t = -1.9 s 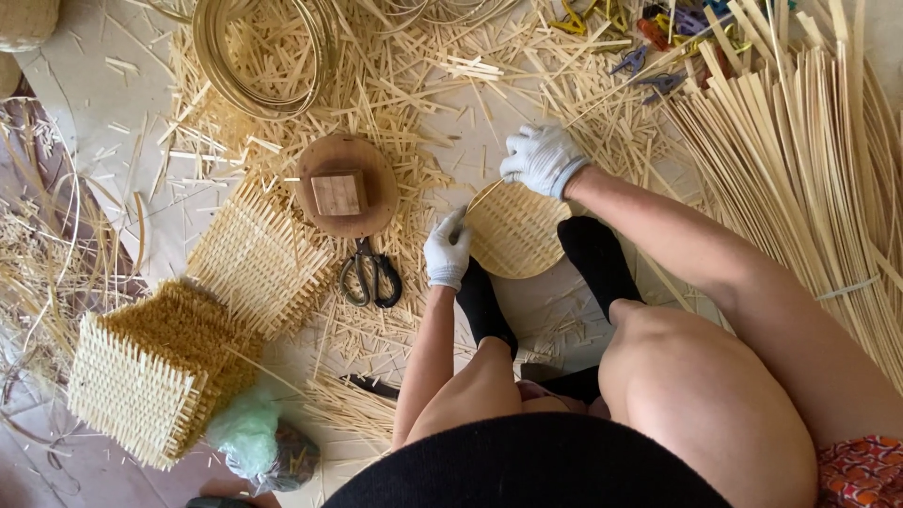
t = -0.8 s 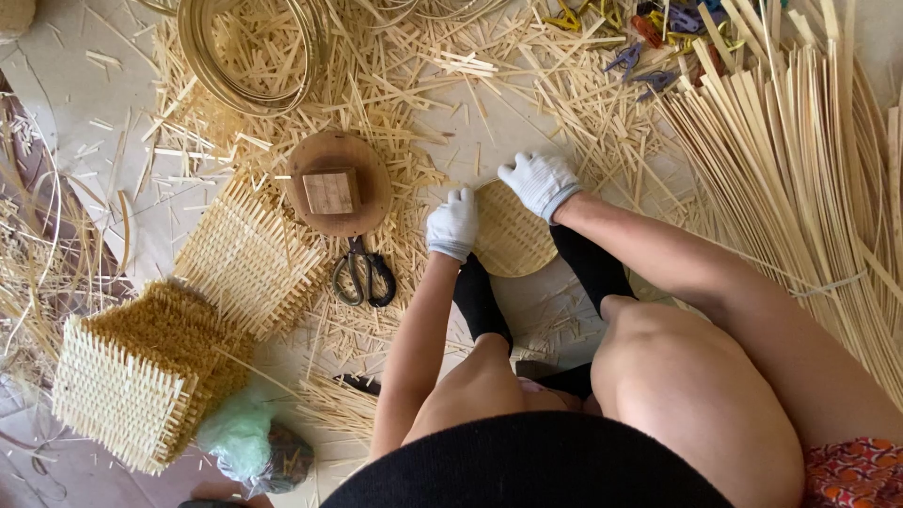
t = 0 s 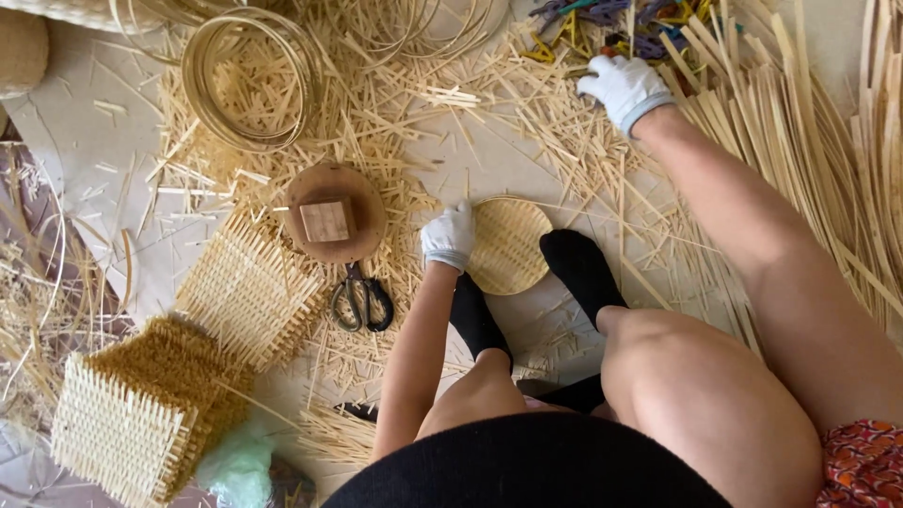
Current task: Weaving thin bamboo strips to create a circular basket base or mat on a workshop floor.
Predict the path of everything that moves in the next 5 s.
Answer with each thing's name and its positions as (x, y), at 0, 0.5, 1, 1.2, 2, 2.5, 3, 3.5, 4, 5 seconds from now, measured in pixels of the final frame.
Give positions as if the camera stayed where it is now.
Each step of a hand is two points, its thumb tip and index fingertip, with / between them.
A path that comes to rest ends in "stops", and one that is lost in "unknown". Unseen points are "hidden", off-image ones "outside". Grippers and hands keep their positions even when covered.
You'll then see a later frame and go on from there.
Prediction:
round woven bamboo tray: (505, 246) (502, 247) (502, 247) (503, 249) (511, 222) (509, 220) (505, 239) (503, 242) (498, 228) (497, 237)
purple plastic clip: (583, 79) (477, 189) (471, 190) (464, 203) (456, 256) stops
long thin bamboo strip: (621, 222) (607, 206) (603, 209) (605, 213) (461, 141) (513, 165) (580, 182) (593, 191) hidden hidden
left hand: (463, 217)/(460, 211) (461, 220)/(457, 211) (463, 219)/(459, 210) (464, 220)/(459, 213) (468, 220)/(460, 215) (464, 229)/(455, 225) (465, 255)/(450, 246) (452, 231)/(447, 229) (452, 211)/(449, 204) (457, 211)/(453, 209)
right hand: (598, 91)/(587, 83) (484, 194)/(480, 175) (474, 203)/(474, 187) (476, 207)/(479, 198) (471, 197)/(480, 193) (515, 169)/(532, 162) (502, 194)/(495, 190) (491, 196)/(488, 191) (470, 187)/(484, 172) (505, 190)/(505, 183)

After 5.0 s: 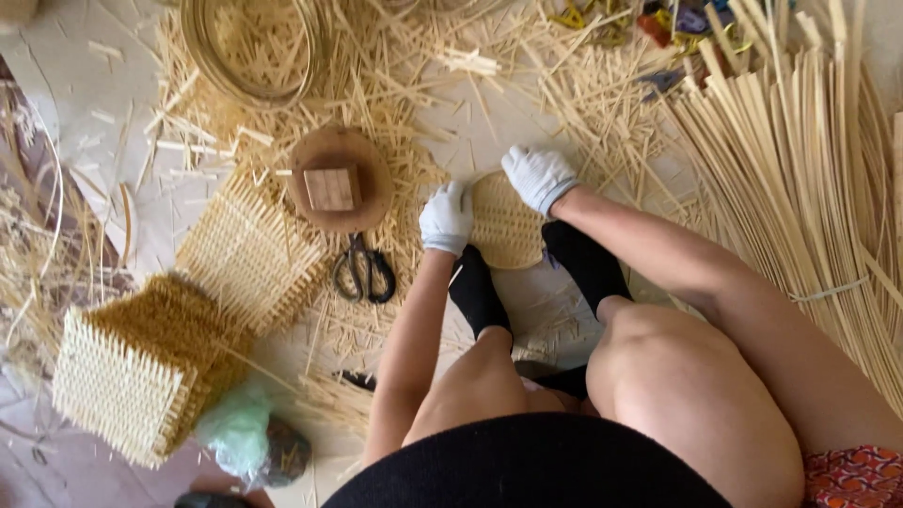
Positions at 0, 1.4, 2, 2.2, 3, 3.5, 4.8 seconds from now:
round woven bamboo tray: (505, 220) (512, 230) (513, 235) (512, 238) (513, 233) (512, 237) (541, 136)
left hand: (465, 191)/(461, 188) (479, 207)/(468, 186) (468, 218)/(458, 216) (468, 220)/(458, 217) (471, 202)/(464, 213) (476, 202)/(467, 214) (353, 249)/(365, 250)
right hand: (517, 171)/(517, 164) (505, 177)/(499, 170) (493, 182)/(493, 180) (497, 188)/(499, 186) (502, 175)/(504, 181) (513, 187)/(510, 187) (580, 136)/(577, 128)

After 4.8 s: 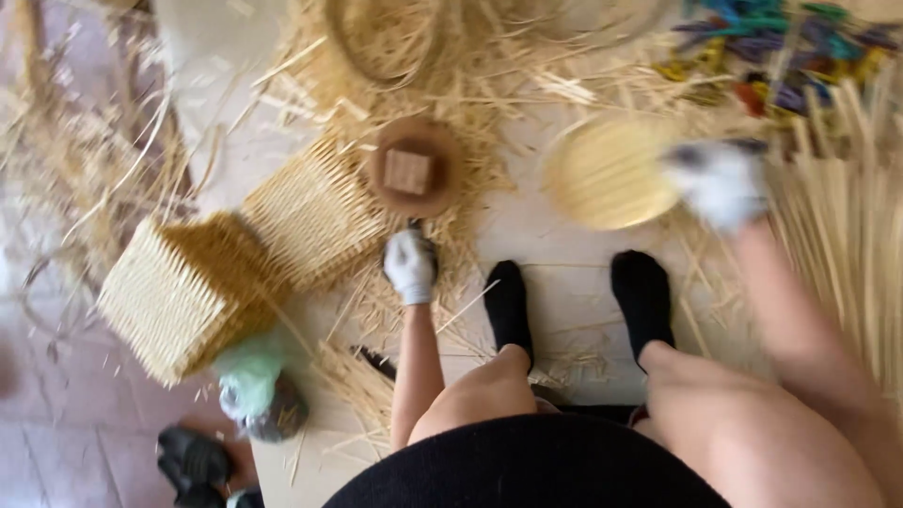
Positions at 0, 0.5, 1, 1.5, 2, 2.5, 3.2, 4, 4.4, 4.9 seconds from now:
square woven bamboo mat: (316, 212) (289, 222) (289, 212) (551, 186) (552, 207) (550, 222) (551, 225) (561, 213) (547, 215) (555, 216)
wooden disc with block handle: (415, 167) (415, 167) (415, 167) (415, 167) (415, 167) (418, 153) (554, 229) (556, 222) (548, 228) (557, 227)
left hand: (407, 234)/(418, 238) (328, 225)/(331, 213) (310, 215)/(305, 211) (516, 279)/(536, 271) (413, 190)/(374, 155) (432, 173)/(387, 148) (562, 250)/(568, 208) (564, 246)/(568, 199) (457, 261)/(453, 270) (449, 283)/(453, 276)

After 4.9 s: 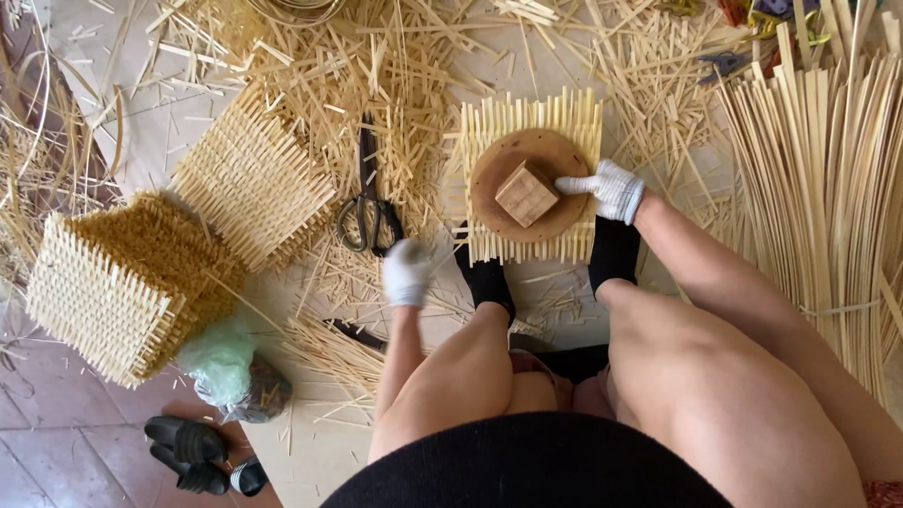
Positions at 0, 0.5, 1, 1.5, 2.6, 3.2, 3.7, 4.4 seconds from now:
square woven bamboo mat: (528, 176) (526, 177) (523, 176) (498, 164) (526, 170) (520, 165) (520, 171) (514, 135)
left hand: (421, 257)/(424, 249) (468, 254)/(462, 255) (348, 374)/(341, 382) (393, 225)/(388, 208) (491, 153)/(480, 90) (484, 145)/(475, 99) (483, 153)/(478, 105) (496, 214)/(507, 150)
right hand: (560, 184)/(550, 171) (559, 184)/(548, 171) (560, 187)/(545, 167) (526, 177)/(498, 183) (542, 188)/(550, 92) (541, 182)/(547, 94) (537, 183)/(546, 98) (546, 212)/(542, 141)

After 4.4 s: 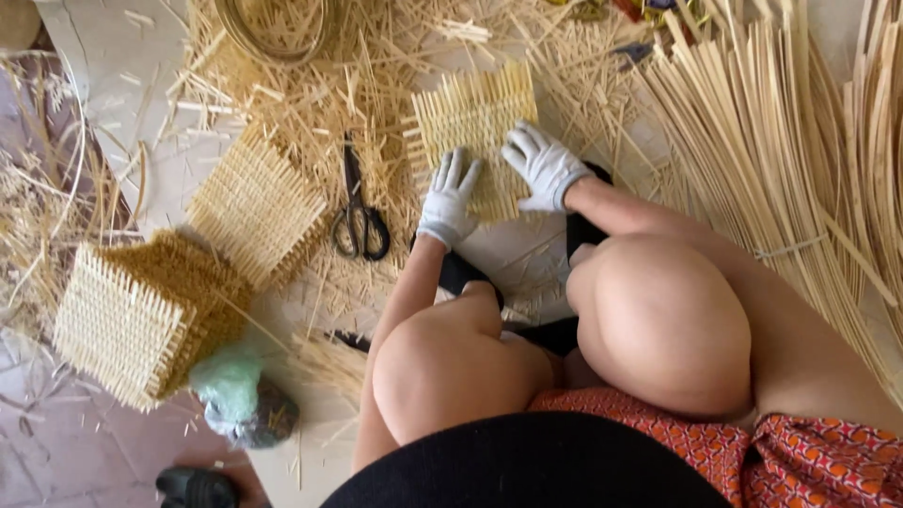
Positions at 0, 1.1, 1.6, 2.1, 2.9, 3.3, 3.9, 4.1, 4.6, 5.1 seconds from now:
square woven bamboo mat: (480, 144) (478, 146) (471, 133) (477, 138) (486, 164) (486, 174) (484, 162) (488, 161) (485, 157) (485, 173)
left hand: (475, 218)/(476, 159) (485, 211)/(477, 167) (498, 200)/(489, 159) (507, 201)/(490, 153) (463, 183)/(440, 175) (454, 188)/(446, 157) (465, 194)/(471, 169) stops
right hand: (520, 209)/(505, 146) (514, 210)/(506, 150) (510, 180)/(503, 148) (443, 139)/(444, 101) (511, 161)/(537, 137) (517, 166)/(515, 149) (498, 135)/(512, 100) (462, 40)/outside (507, 12)/(507, 6) (526, 56)/(516, 61)

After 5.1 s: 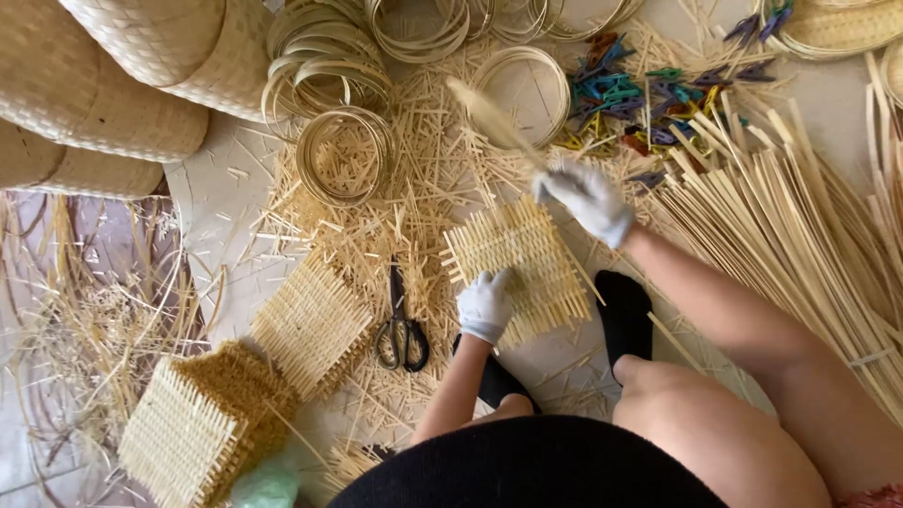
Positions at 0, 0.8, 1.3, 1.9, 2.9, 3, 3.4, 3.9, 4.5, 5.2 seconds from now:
square woven bamboo mat: (516, 271) (500, 260) (500, 260) (500, 260) (500, 260) (500, 260) (500, 260) (504, 285) (503, 274) (509, 285)
thin bamboo hoop: (497, 124) (506, 266) (507, 254) (508, 256) (516, 279) (516, 269) (514, 280) (522, 292) (518, 280) (524, 288)
left hand: (499, 288)/(507, 268) (454, 280)/(441, 261) (461, 272)/(454, 259) (464, 273)/(456, 255) (474, 288)/(463, 266) (476, 288)/(464, 267) (471, 293)/(461, 274) (494, 265)/(490, 247) (485, 256)/(493, 235) (486, 269)/(486, 253)
right hand: (545, 180)/(538, 184) (542, 238)/(540, 226) (542, 230)/(540, 222) (542, 232)/(539, 220) (552, 245)/(551, 234) (554, 249)/(554, 237) (554, 250)/(553, 238) (523, 251)/(519, 245) (500, 240)/(504, 223) (504, 237)/(516, 243)

